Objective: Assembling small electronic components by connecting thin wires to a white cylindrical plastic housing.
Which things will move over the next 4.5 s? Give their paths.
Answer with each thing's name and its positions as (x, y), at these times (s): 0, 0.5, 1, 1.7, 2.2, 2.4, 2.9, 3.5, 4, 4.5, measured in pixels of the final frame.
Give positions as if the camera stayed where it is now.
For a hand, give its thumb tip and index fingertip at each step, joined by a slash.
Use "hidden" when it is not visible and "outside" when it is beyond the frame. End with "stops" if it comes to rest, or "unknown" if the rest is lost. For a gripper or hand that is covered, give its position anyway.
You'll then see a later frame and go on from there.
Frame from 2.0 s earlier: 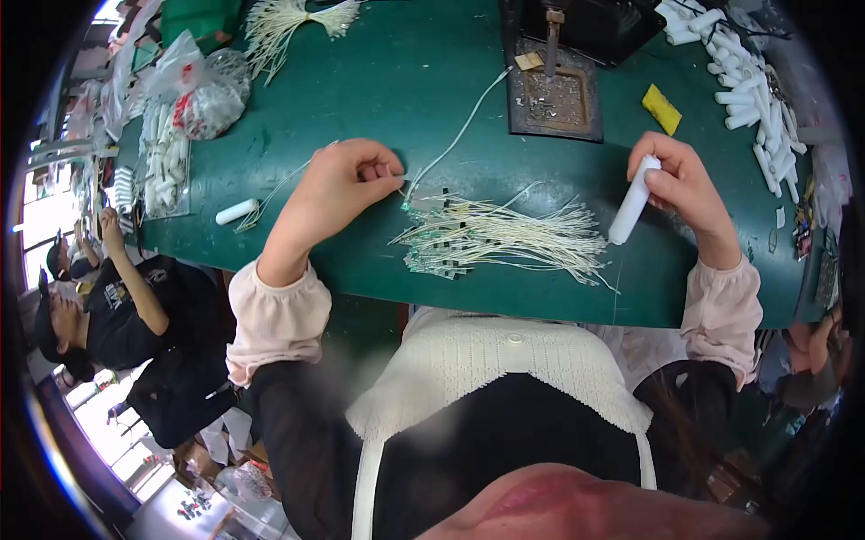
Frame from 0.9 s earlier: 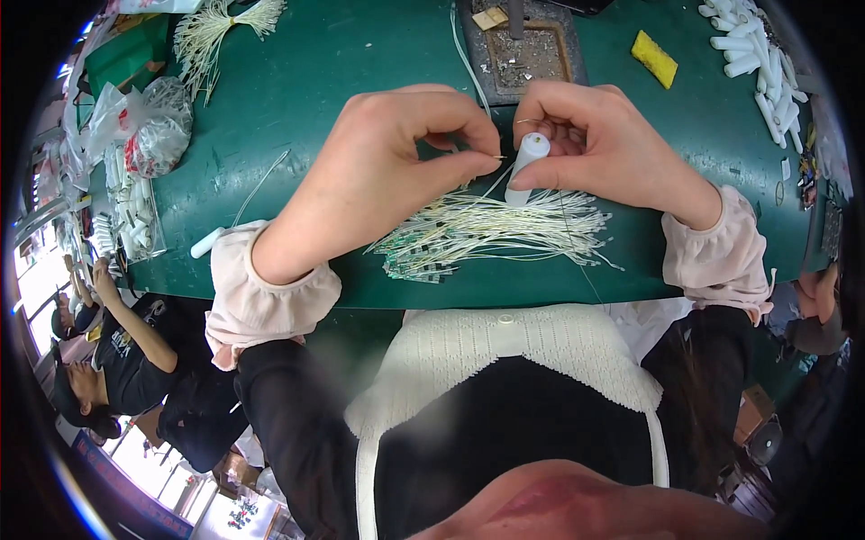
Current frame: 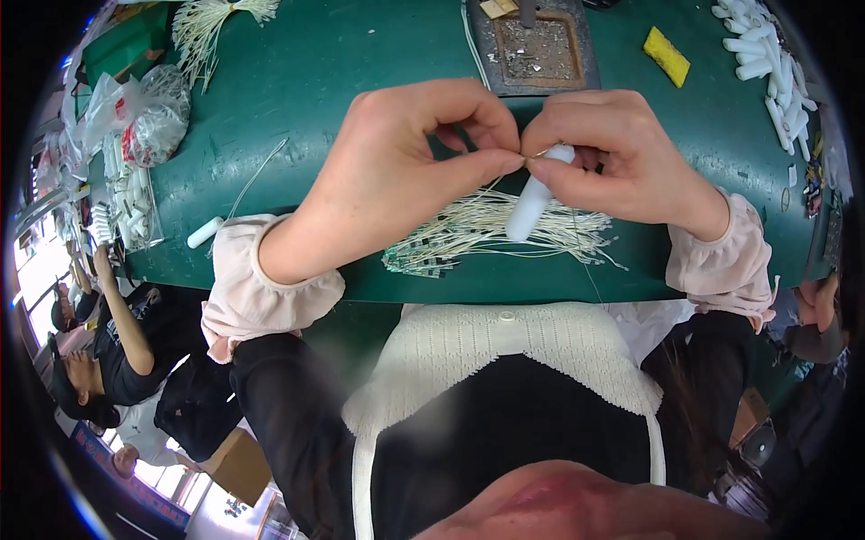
white plastic cylinder: (535, 196) (543, 196) (565, 174) (591, 229) (553, 254) (543, 202) (531, 169) (766, 257) (544, 164) (546, 163)
white cylinder with attached wires: (205, 232) (214, 232) (269, 326) hidden hidden hidden hidden hidden hidden hidden
small circuit board with wires: (478, 65) (502, 113) (516, 98) (533, 151) (494, 181) (427, 113) (476, 162) (535, 154) (502, 160) (493, 155)
thin solder wire: (578, 243) (578, 263) hidden hidden (566, 305) (568, 262) (572, 214) (570, 216) (568, 218) (586, 212)
left hand: (496, 167)/(497, 145) (223, 241)/(214, 207) (196, 367)/(193, 365) (208, 352)/(206, 337) (519, 231)/(531, 192) (410, 186)/(411, 165) (487, 140)/(488, 132) (524, 157)/(521, 148) (518, 129)/(516, 126) (527, 114)/(525, 123)
right hand: (539, 170)/(535, 159) (552, 162)/(549, 152) (573, 127)/(569, 123) (611, 181)/(600, 169) (567, 201)/(557, 192) (541, 186)/(551, 145) (532, 177)/(541, 129) (678, 210)/(682, 153) (556, 176)/(536, 135) (564, 160)/(549, 121)

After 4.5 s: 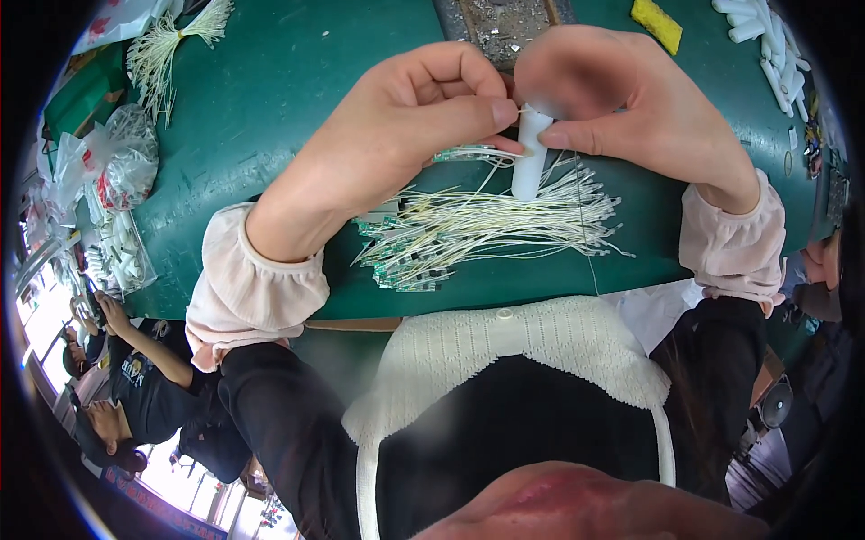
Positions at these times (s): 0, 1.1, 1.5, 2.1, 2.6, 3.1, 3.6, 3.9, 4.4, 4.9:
white plastic cylinder: (531, 153) (511, 85) (520, 86) (516, 94) (522, 107) (526, 105) (534, 104) (539, 106) (525, 106) (521, 100)
small circuit board with wires: (470, 154) (450, 83) (457, 84) (462, 97) (484, 123) (504, 124) (496, 112) (488, 103) (461, 108) (460, 95)
thin solder wire: (581, 202) (580, 173) (583, 170) (577, 175) (581, 168) (585, 169) (593, 164) (595, 163) (582, 158) (579, 157)
left hand: (503, 103)/(502, 112) (452, 22)/(451, 28) (454, 20)/(454, 27) (455, 40)/(458, 43) (467, 123)/(469, 111) (450, 104)/(462, 82) (466, 113)/(487, 92) (470, 71)/(475, 48) (466, 104)/(471, 94) (475, 51)/(475, 47)
right hand: (551, 147)/(530, 105) (542, 44)/(547, 42) (549, 40)/(555, 37) (531, 70)/(540, 42) (525, 102)/(525, 58) (532, 99)/(530, 59) (547, 94)/(533, 57) (550, 93)/(533, 55) (536, 93)/(511, 54) (534, 68)/(519, 42)

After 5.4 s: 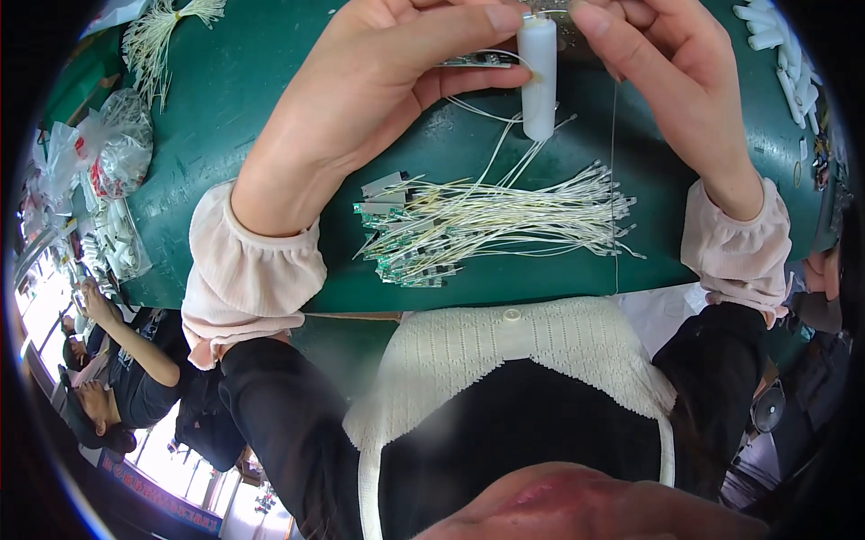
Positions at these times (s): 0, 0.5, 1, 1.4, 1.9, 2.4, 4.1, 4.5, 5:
white plastic cylinder: (538, 77) (538, 80) (502, 101) (188, 368) hidden hidden hidden hidden hidden
small circuit board with wires: (476, 61) (474, 61) (439, 100) (257, 300) hidden hidden hidden hidden hidden
white plastic cylinder: hidden hidden hidden hidden hidden (712, 37) (575, 160) (589, 169) (604, 307)
thin solder wire: (614, 142) (607, 140) (611, 146) (642, 201) (698, 178) (735, 163) (591, 213) (604, 213) (587, 309)
left hand: (484, 7)/(486, 12) (481, 1)/(484, 7) (453, 41)/(450, 39) (149, 410)/(92, 327) (233, 317)/(232, 302) (355, 239)/(335, 222) (296, 251)/(293, 241) (413, 228)/(418, 223) (411, 219)/(413, 218)
right hand: (547, 7)/outside (568, 21)/(573, 10) (572, 29)/(579, 42) (619, 91)/(611, 126) (741, 38)/(734, 22) (719, 38)/(730, 14) (572, 194)/(573, 130) (587, 197)/(590, 128) (602, 334)/(578, 259)

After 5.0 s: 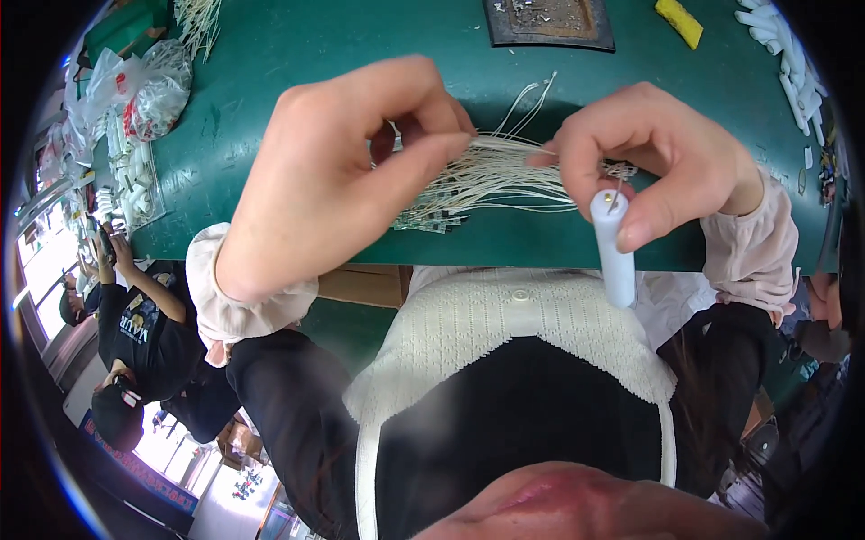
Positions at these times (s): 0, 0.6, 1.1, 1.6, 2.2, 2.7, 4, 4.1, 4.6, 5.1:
white plastic cylinder: (615, 248) (638, 197) (610, 141) (546, 91) (532, 74) (529, 52) (539, 31) (542, 34) (541, 42) (541, 61)
small circuit board with wires: (473, 136) (535, 119) (514, 79) (503, 88) (487, 73) (469, 43) (471, 20) (474, 23) (480, 35) (486, 58)
thin solder wire: (599, 250) (616, 196) (610, 226) (591, 137) (587, 121) (584, 103) (590, 81) (592, 90) (586, 85) (592, 113)
left hand: (433, 152)/(436, 148) (517, 146)/(532, 115) (501, 84)/(506, 73) (529, 72)/(531, 62) (510, 67)/(511, 65) (499, 7)/(494, 8) (487, 2)/(487, 6) (487, 3)/(488, 6) (501, 13)/(503, 12) (507, 57)/(508, 52)
right hand: (614, 268)/(590, 207) (668, 184)/(613, 140) (619, 107)/(594, 84) (566, 87)/(559, 49) (555, 66)/(542, 36) (567, 6)/(576, 11) outside outside (587, 59)/(600, 7) (548, 56)/(543, 20)

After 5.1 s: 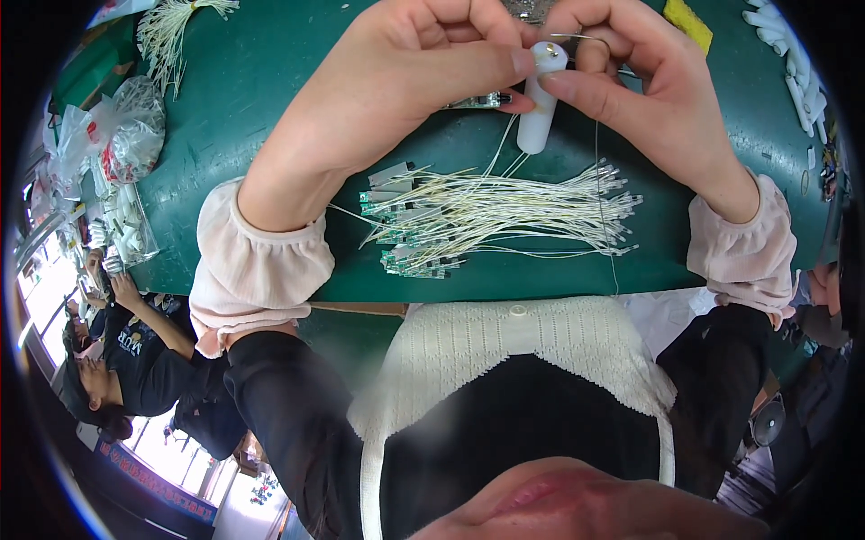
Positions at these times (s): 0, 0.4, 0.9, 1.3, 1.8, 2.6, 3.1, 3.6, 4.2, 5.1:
white plastic cylinder: (541, 99) (537, 101) (545, 103) (541, 104) (547, 113) (546, 76) (547, 69) (537, 73) (500, 149) hidden
small circuit board with wires: (478, 100) (464, 111) (476, 74) (518, 75) (497, 117) (497, 66) (498, 56) (490, 53) (436, 167) hidden
thin solder wire: (596, 155) (595, 155) (601, 153) (596, 150) (603, 157) (624, 138) (624, 133) (612, 135) (626, 146) (664, 165)
left hand: (502, 98)/(503, 92) (481, 131)/(494, 112) (487, 83)/(504, 49) (469, 84)/(483, 63) (502, 70)/(505, 73) (492, 13)/(497, 16) outside/(503, 2) outside/(493, 4) (425, 113)/(415, 106) (276, 192)/(273, 176)
right hand: (547, 89)/(542, 44) (553, 99)/(555, 56) (574, 119)/(579, 74) (547, 88)/(541, 47) (565, 104)/(542, 53) (591, 24)/(597, 27) (589, 7)/(599, 4) outside (602, 54)/(579, 31) (666, 66)/(646, 63)

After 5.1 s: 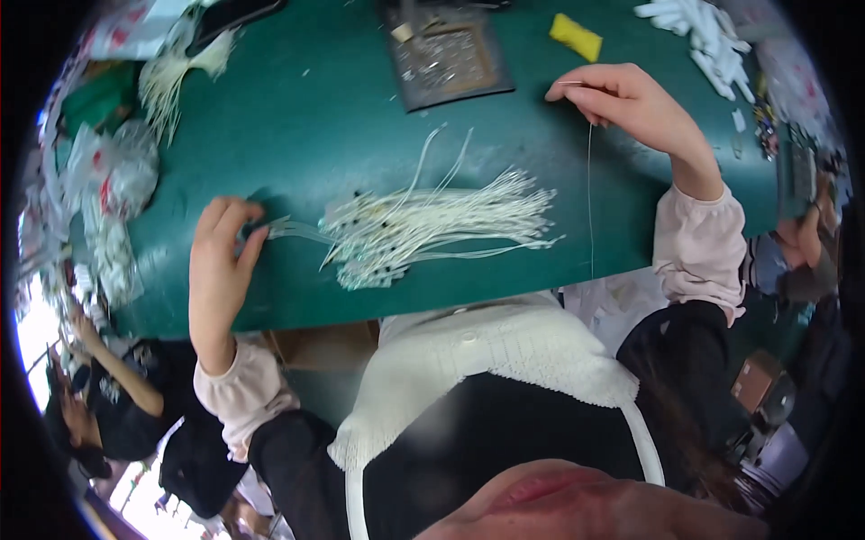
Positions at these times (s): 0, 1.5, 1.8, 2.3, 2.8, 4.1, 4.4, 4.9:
white plastic cylinder: hidden (509, 158) (528, 135) (511, 159) (489, 164) (464, 103) stops
small circuit board with wires: (286, 229) (436, 170) (481, 135) (480, 141) (432, 177) (394, 111) stops
thin solder wire: (589, 175) hidden hidden hidden (543, 250) (517, 150) stops
left hand: (257, 230)/(255, 215) (425, 162)/(433, 152) (501, 128)/(508, 118) (524, 135)/(514, 122) (463, 148)/(460, 144) (417, 66)/(425, 69) (419, 58)/(425, 60) (422, 61)/(429, 64)
right hand: (577, 88)/(561, 91) (532, 142)/(529, 114) (546, 116)/(541, 86) (522, 123)/(521, 94) (505, 157)/(492, 121) (482, 69)/(488, 63) (486, 63)/(492, 57) (484, 57)/(490, 51)

